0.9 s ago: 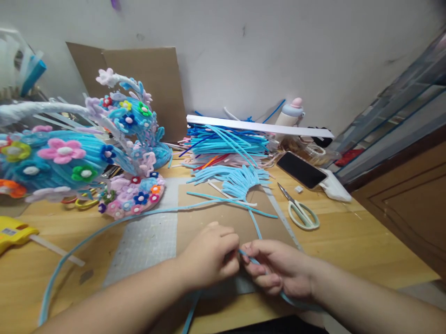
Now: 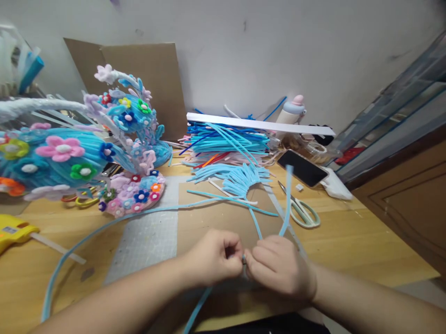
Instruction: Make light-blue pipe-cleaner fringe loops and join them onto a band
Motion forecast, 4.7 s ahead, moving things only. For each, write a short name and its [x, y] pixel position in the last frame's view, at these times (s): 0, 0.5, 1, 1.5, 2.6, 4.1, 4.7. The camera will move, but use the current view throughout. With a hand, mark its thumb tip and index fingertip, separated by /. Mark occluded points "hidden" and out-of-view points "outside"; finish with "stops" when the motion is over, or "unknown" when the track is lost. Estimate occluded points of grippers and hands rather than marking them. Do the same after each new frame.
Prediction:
long light-blue pipe-cleaner strand: [244, 261] [244, 257] [246, 257] [246, 261] [241, 247] [212, 265] [162, 266]
left hand: [237, 260]/[238, 266] [236, 262]/[237, 265] [238, 259]/[239, 263] [238, 262]/[240, 268] [245, 247]/[236, 252] [213, 196]/[215, 199] [195, 183]/[197, 183]
right hand: [248, 265]/[256, 276] [249, 261]/[257, 263] [250, 260]/[250, 264] [253, 267]/[260, 276] [250, 251]/[254, 254] [227, 259]/[219, 259] [230, 198]/[229, 201]

